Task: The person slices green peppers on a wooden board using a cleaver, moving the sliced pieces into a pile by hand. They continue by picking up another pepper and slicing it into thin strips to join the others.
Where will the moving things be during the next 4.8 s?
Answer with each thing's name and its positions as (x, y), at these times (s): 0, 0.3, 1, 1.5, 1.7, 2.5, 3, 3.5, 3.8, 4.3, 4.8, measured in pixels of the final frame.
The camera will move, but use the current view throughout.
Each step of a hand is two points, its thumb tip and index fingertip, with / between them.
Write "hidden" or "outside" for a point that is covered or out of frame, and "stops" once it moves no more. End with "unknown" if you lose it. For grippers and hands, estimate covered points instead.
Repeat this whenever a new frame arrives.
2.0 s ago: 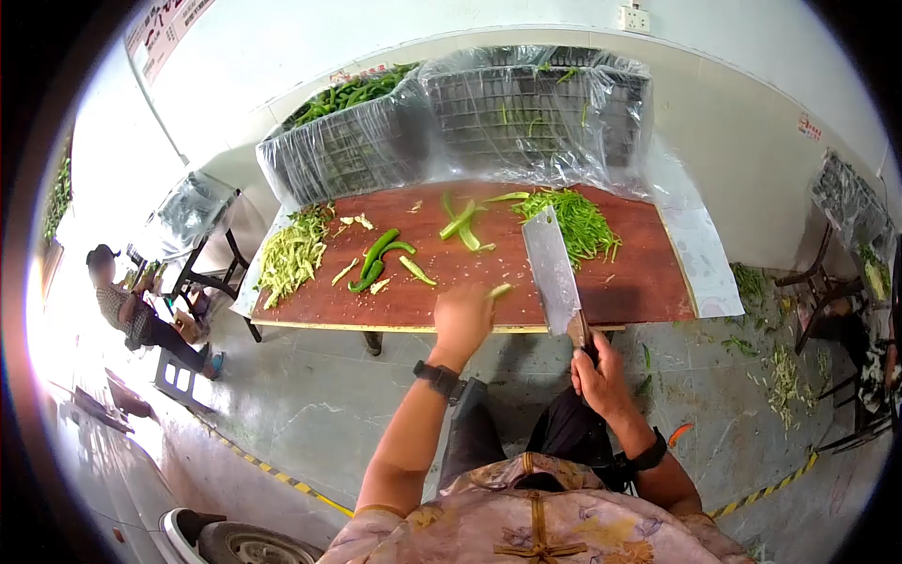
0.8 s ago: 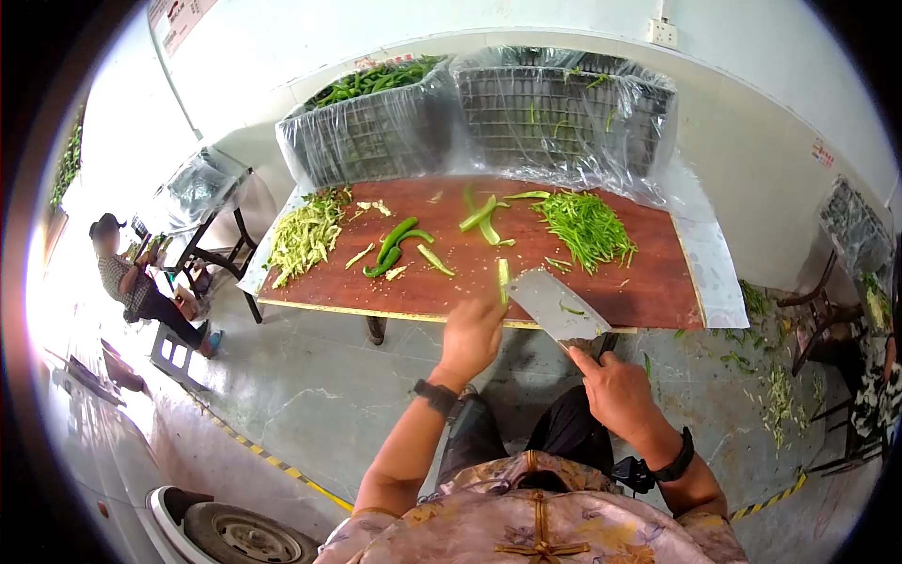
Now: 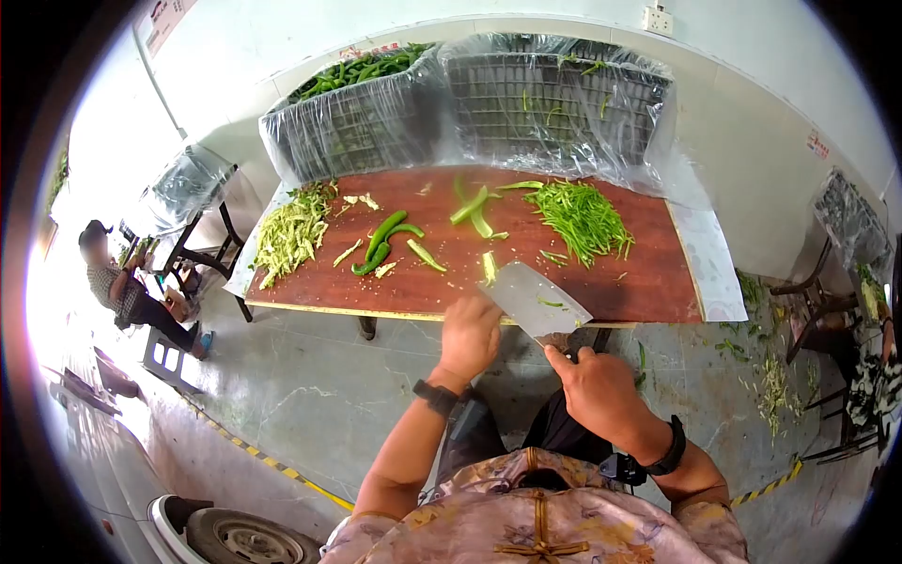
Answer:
steel cleaver: (537, 303) (526, 294) (498, 242) (553, 291) (558, 296) (555, 318) (521, 287) (552, 291) (558, 298) (561, 301) (548, 315)
pale green pepper half: (489, 269) (488, 269) (489, 280) (488, 278) (497, 289) (496, 281) (479, 273) (493, 268) (460, 218) (455, 226) (455, 226)
slender pale green pepper half: (426, 254) (426, 254) (426, 254) (426, 254) (426, 254) (426, 254) (426, 254) (426, 254) (431, 256) (439, 260) (471, 277)
left hand: (494, 321)/(501, 309) (494, 318)/(501, 309) (492, 319)/(501, 303) (485, 302)/(494, 290) (485, 278)/(493, 264) (501, 318)/(501, 310) (501, 314)/(500, 309) (497, 292)/(491, 290) (458, 212)/(450, 207) (459, 288)/(457, 278) (482, 308)/(475, 299)
right hand: (569, 376)/(552, 347) (559, 365)/(541, 336) (527, 298)/(508, 272) (587, 357)/(578, 331) (594, 365)/(584, 337) (589, 388)/(576, 363) (551, 351)/(536, 323) (583, 363)/(574, 334) (592, 372)/(582, 346) (589, 373)/(582, 347) (586, 387)/(575, 362)

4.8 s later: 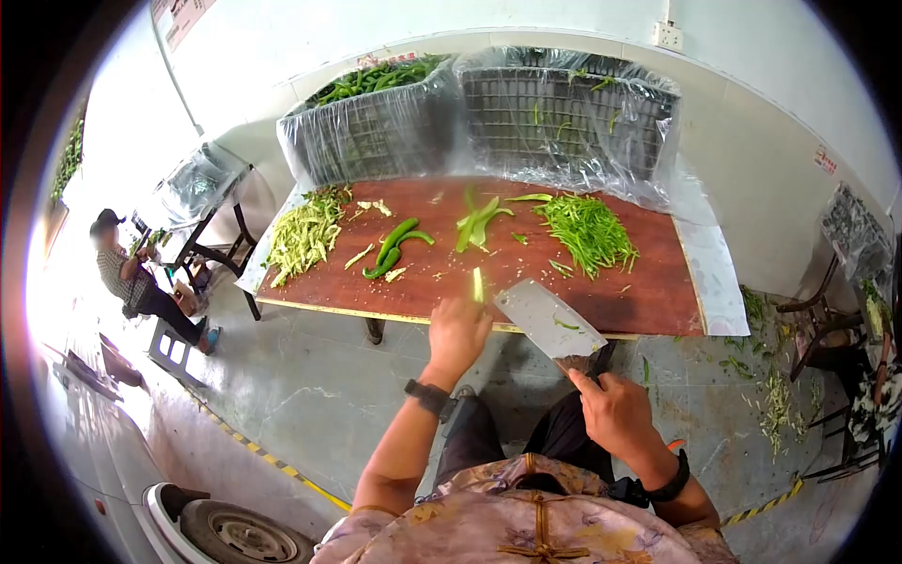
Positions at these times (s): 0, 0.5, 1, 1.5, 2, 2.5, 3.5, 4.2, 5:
steel cleaver: (551, 323) (538, 322) (539, 324) (529, 314) (522, 311) (518, 308) (526, 313) (510, 273) (539, 305)
left hand: (488, 314)/(481, 306) (489, 320)/(487, 312) (490, 320)/(487, 319) (489, 320)/(487, 317) (487, 321)/(485, 316) (488, 320)/(485, 320) (490, 320)/(487, 318) (484, 316)/(485, 311) (471, 296)/(472, 290)
right hand: (585, 394)/(575, 370) (575, 394)/(563, 368) (571, 401)/(553, 369) (562, 390)/(543, 357) (553, 386)/(533, 354) (547, 380)/(530, 348) (557, 384)/(538, 353) (538, 336)/(528, 308) (567, 375)/(561, 346)

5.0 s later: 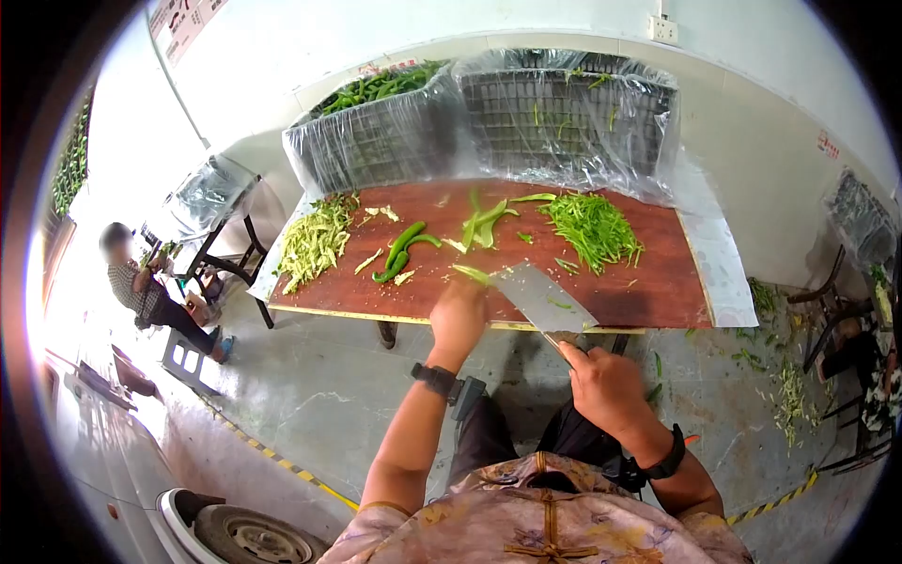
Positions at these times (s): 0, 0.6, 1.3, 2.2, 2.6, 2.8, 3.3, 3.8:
steel cleaver: (544, 302) (549, 299) (532, 292) (510, 265) (518, 290) (512, 287) (487, 244) (528, 257)
slender pale green pepper half: (474, 275) (486, 280) (482, 283) (485, 288) (478, 279) (476, 280) (486, 289) (469, 277)
left hand: (479, 296)/(479, 290) (490, 305)/(496, 294) (490, 314)/(499, 304) (489, 315)/(498, 305) (489, 315)/(497, 308) (489, 315)/(497, 307) (490, 313)/(497, 305) (499, 298)/(493, 294)
right hand: (574, 370)/(567, 341) (583, 370)/(574, 344) (569, 353)/(553, 328) (546, 321)/(532, 299) (562, 346)/(545, 323) (550, 342)/(534, 316) (534, 292)/(523, 266) (570, 290)/(560, 274)

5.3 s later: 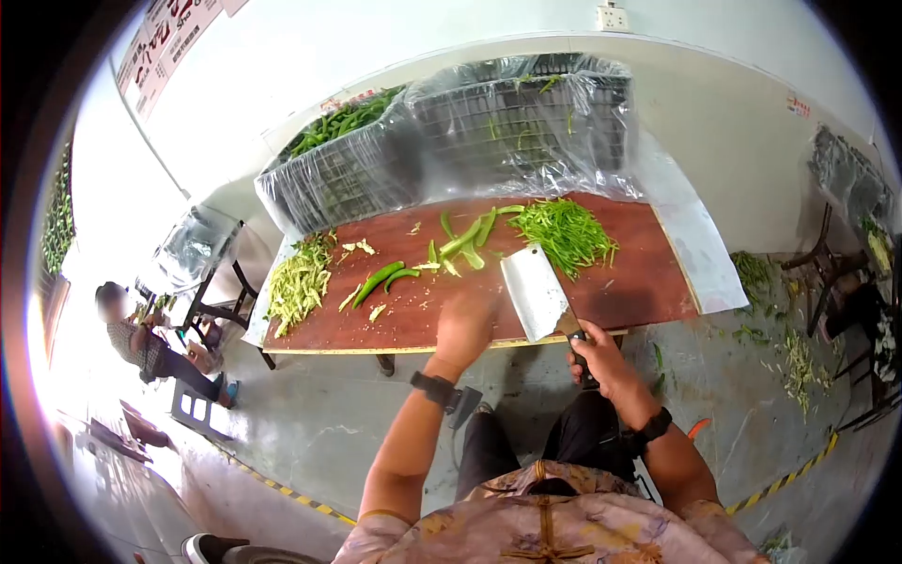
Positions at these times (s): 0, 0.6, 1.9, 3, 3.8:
steel cleaver: (537, 295) (533, 325) (528, 319) (516, 321) (518, 324)
left hand: (488, 313)/(496, 300) (480, 320)/(485, 308) (473, 321)/(480, 310) (470, 318)/(482, 305) (462, 318)/(464, 309)
right hand: (571, 338)/(566, 324) (574, 373)/(564, 354) (567, 366)/(555, 352) (555, 368)/(543, 353) (558, 372)/(546, 359)

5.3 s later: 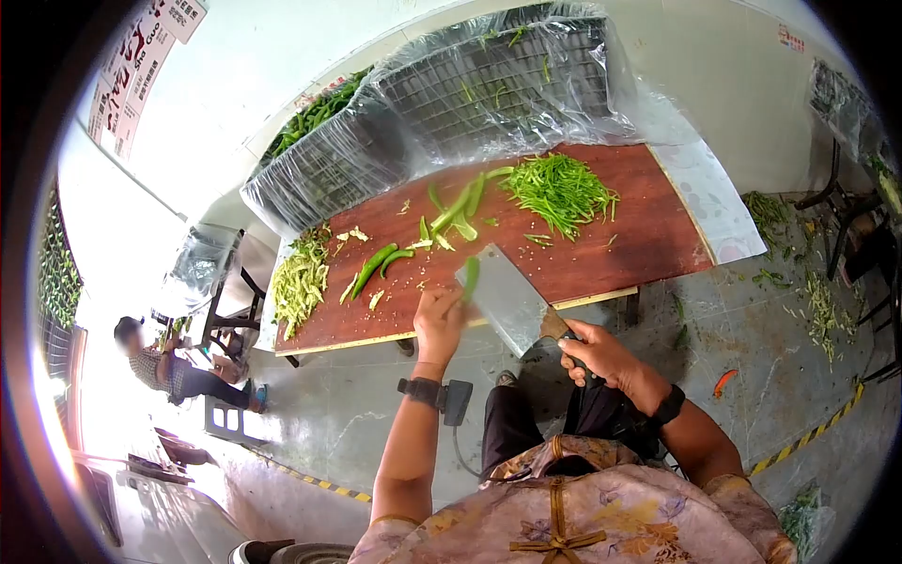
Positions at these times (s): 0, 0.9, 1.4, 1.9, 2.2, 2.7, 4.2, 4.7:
steel cleaver: (506, 300) (501, 311) (504, 312) (503, 312) (521, 291) (535, 236) (509, 232) (503, 227)
short green pepper: (469, 278) (468, 277) (465, 276) (432, 262) (462, 282) (495, 282) stops
left hand: (457, 302)/(459, 290) (455, 298)/(456, 291) (460, 290)/(453, 286) (425, 282)/(426, 283) (429, 284)/(414, 271) (502, 299)/(493, 290) (496, 292)/(484, 275) (498, 293)/(486, 282)
right hand: (560, 340)/(548, 327) (554, 354)/(544, 332) (554, 356)/(549, 330) (555, 354)/(550, 331) (572, 343)/(567, 319) (564, 307)/(565, 273) (532, 301)/(535, 268) (526, 294)/(529, 262)

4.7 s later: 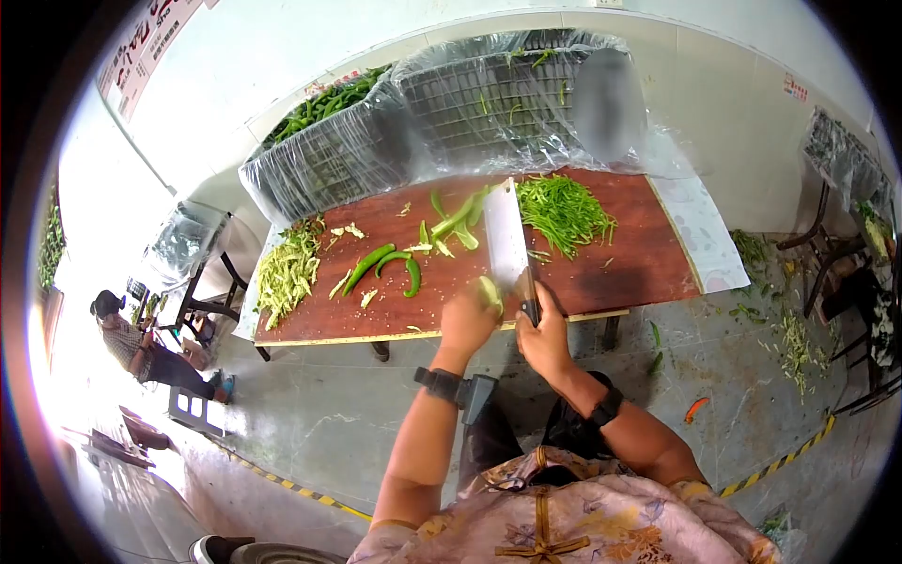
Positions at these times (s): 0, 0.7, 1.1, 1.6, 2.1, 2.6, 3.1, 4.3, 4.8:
steel cleaver: (507, 240) (486, 230) (489, 231) (494, 236) (511, 245) (524, 234) (505, 236) (497, 243) (512, 246)
short green pepper: (490, 293) (491, 296) (492, 296) (495, 300) (507, 308) (503, 294) (493, 286) stops
left hand: (495, 303)/(485, 292) (490, 307)/(491, 287) (488, 306)/(488, 287) (485, 310)/(488, 285) (512, 319)/(504, 296) (498, 307)/(507, 294) (501, 305)/(499, 298) stops
right hand: (522, 307)/(529, 276) (511, 291)/(516, 262) (517, 287)/(518, 259) (518, 295)/(525, 275) (529, 307)/(537, 282) (554, 308)/(554, 278) (544, 307)/(542, 278) (539, 307)/(537, 277) (545, 309)/(544, 283)

